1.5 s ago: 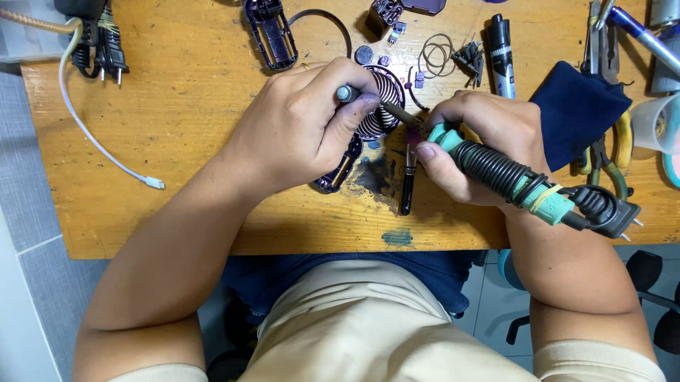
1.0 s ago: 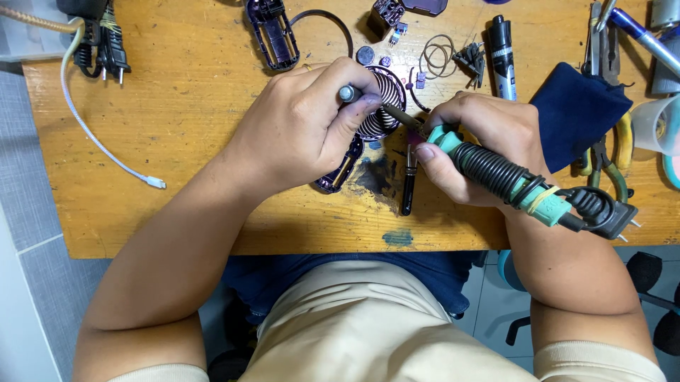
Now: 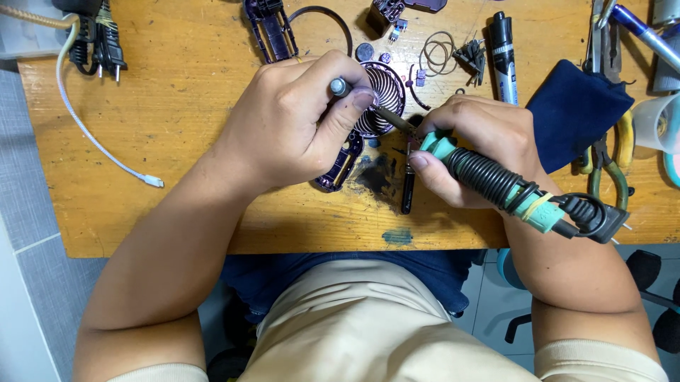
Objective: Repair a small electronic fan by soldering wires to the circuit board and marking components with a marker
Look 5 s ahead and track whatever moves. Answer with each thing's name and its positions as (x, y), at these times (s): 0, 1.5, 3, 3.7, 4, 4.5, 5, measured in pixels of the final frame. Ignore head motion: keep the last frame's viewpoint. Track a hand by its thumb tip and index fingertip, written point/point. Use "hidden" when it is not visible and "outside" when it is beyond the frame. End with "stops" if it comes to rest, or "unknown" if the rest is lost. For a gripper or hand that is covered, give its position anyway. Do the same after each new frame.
teal soldering iron wrapped in black cord: (489, 178) (499, 177) (520, 155) (543, 195) (494, 216) (481, 213) (478, 219)
gray pen-shaped craft knife: (341, 89) (350, 100) (358, 124) (320, 107) (349, 135) stops
purple fan housing half with spiral grille: (370, 117) (370, 117) (370, 117) (370, 117) (370, 117) (370, 117) (337, 90)
left hand: (365, 93)/(359, 88) (373, 106)/(367, 100) (375, 135)/(369, 148) (349, 124)/(349, 126) (363, 147)/(355, 142) (371, 142)/(360, 137) (369, 139)/(362, 134)
right hand: (415, 153)/(427, 139) (425, 152)/(438, 138) (451, 121)/(455, 126) (461, 164)/(455, 159) (412, 192)/(419, 176) (405, 188)/(414, 169) (405, 190)/(418, 172)

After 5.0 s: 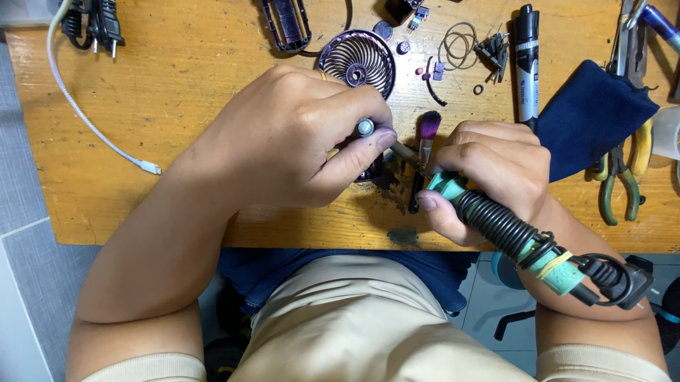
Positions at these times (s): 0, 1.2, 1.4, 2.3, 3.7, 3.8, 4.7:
gray pen-shaped craft knife: (364, 128) (356, 126) (356, 126) (360, 129) (358, 116) stops
left hand: (385, 135)/(377, 129) (385, 139)/(380, 128) (383, 138)/(379, 130) (390, 137)/(377, 128) (387, 122)/(370, 116) stops

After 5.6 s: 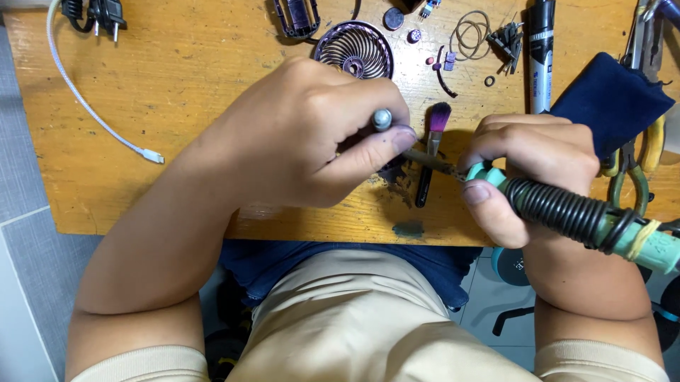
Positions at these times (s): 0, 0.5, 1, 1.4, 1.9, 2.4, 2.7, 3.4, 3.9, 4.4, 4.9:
teal soldering iron wrapped in black cord: (552, 208) (531, 208) (529, 209) (529, 210) (530, 210) (527, 210) (524, 209) (563, 206) (560, 201) (555, 202) (582, 198)
gray pen-shaped craft knife: (381, 120) (393, 131) (396, 131) (396, 131) (397, 129) (391, 121) (390, 121) (390, 141) (395, 147) stops
left hand: (403, 137)/(399, 133) (414, 148)/(399, 140) (416, 146)/(395, 141) (413, 146)/(395, 140) (415, 144)/(396, 138) (409, 132)/(393, 126) (409, 132)/(393, 126) (418, 159)/(406, 150) (420, 165)/(399, 159) (418, 169)/(395, 165) (421, 163)/(408, 157)
right hand: (467, 178)/(468, 172) (449, 180)/(456, 173) (448, 181)/(453, 175) (448, 181)/(453, 175) (448, 180)/(454, 176) (447, 178)/(457, 169) (446, 177)/(454, 166) (471, 173)/(474, 169) (468, 178)/(469, 178) (463, 182)/(466, 182) (492, 175)/(488, 173)

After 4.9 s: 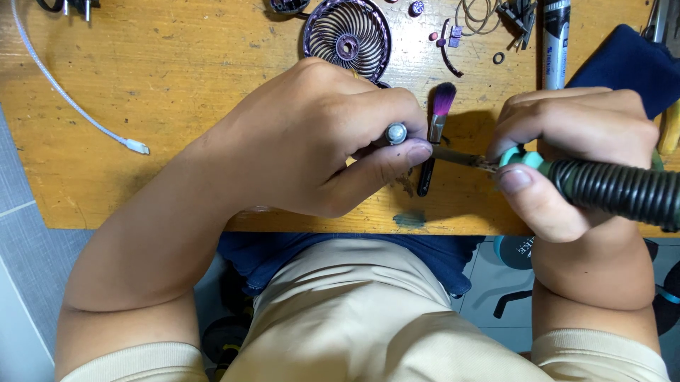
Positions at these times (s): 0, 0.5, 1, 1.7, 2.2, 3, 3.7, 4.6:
teal soldering iron wrapped in black cord: (601, 188) (597, 189) (595, 191) (614, 197) (593, 180) (603, 161) (605, 143) (602, 127)
gray pen-shaped craft knife: (394, 135) (398, 139) (394, 134) (368, 113) (350, 71) (398, 2) (435, 99) outside
purple fan housing half with spiral grille: (352, 60) (352, 60) (352, 60) (352, 60) (352, 60) (388, 103) (408, 125) (408, 125)
left hand: (422, 151)/(408, 145) (424, 156)/(415, 150) (421, 155)/(403, 150) (408, 129)/(405, 125) (383, 67)/(399, 92) (404, 43)/(437, 24) (430, 153)/(443, 141) outside
right hand: (501, 164)/(495, 160) (488, 160)/(489, 161) (490, 166)/(491, 165) (507, 170)/(498, 164) (490, 147)/(484, 156) (529, 115)/(524, 77) (548, 87)/(553, 39) (535, 86)/(566, 13)

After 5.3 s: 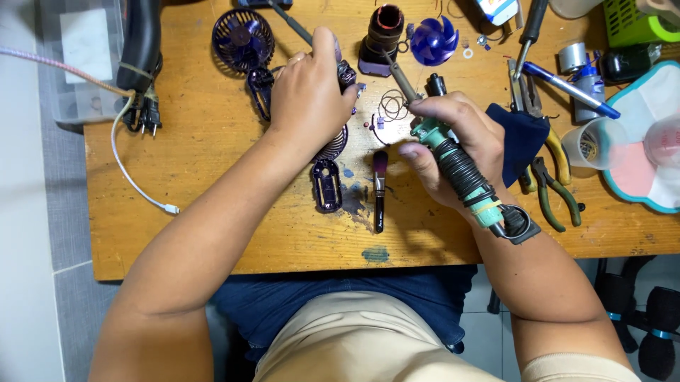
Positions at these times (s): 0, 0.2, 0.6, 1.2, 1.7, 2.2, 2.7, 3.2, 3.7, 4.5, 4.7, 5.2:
teal soldering iron wrapped in black cord: (457, 167) (460, 167) (412, 191) (357, 204) (428, 162) (419, 176) (427, 175) (502, 163) (457, 169) (445, 135) stops
gray pen-shaped craft knife: (304, 34) (298, 32) (208, 83) (199, 204) (314, 165) (323, 130) (321, 127) (282, 101) (299, 136) (286, 142) stops
purple fan housing half with spiral grille: (327, 162) (327, 162) (327, 162) (327, 162) (327, 162) (295, 129) (292, 130) (296, 101) (283, 104) stops
small purple cube-shaped component: (345, 74) (341, 70) (269, 115) (270, 230) (349, 198) (348, 172) (349, 167) (343, 160) (343, 160) (343, 160) (343, 160) (338, 151)
purple fan housing half with blue blades: (250, 60) (250, 60) (241, 62) (231, 66) stops
left hand: (358, 90)/(332, 61) (355, 89)/(330, 60) (291, 129)/(240, 103) (290, 247)/(235, 240) (359, 215)/(338, 192) (348, 190)/(340, 162) (357, 188)/(342, 163) (300, 121)/(316, 102) (306, 140)/(321, 129) (291, 142)/(310, 140) (288, 140)/(307, 136) (293, 141)/(311, 134)
right hand: (404, 145)/(415, 109) (409, 146)/(418, 112) (358, 174)/(366, 150) (326, 197)/(323, 171) (391, 137)/(407, 110) (380, 150)/(392, 124) (381, 152)/(394, 122) (420, 159)/(425, 165) (385, 183)/(393, 190) (376, 150)/(381, 161) (377, 149)/(379, 159) (379, 146)/(379, 154)

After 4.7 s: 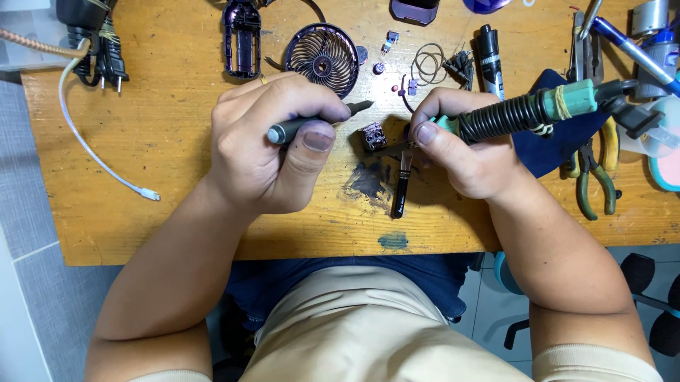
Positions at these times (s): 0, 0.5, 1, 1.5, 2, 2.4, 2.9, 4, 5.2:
teal soldering iron wrapped in black cord: (508, 116) (506, 116) (582, 174) (549, 208) (538, 210) (536, 211) (536, 213) (533, 212) (547, 212)
gray pen-shaped craft knife: (310, 122) (314, 121) (296, 147) (327, 158) (329, 155) stops
left hand: (325, 127)/(339, 114) (330, 127)/(345, 110) (308, 152)/(326, 142) (348, 164)/(351, 155) (353, 161)/(355, 153) (354, 155)/(355, 151) (358, 153)/(356, 151) (358, 148)/(357, 147) (360, 154)/(361, 147)
right hand: (417, 128)/(413, 137) (419, 123)/(413, 130) (499, 168)/(485, 169) (452, 181)/(453, 176) (443, 181)/(445, 178) (440, 182)/(442, 178) (439, 181)/(443, 180) (438, 184)/(443, 179) (448, 175)/(453, 174)

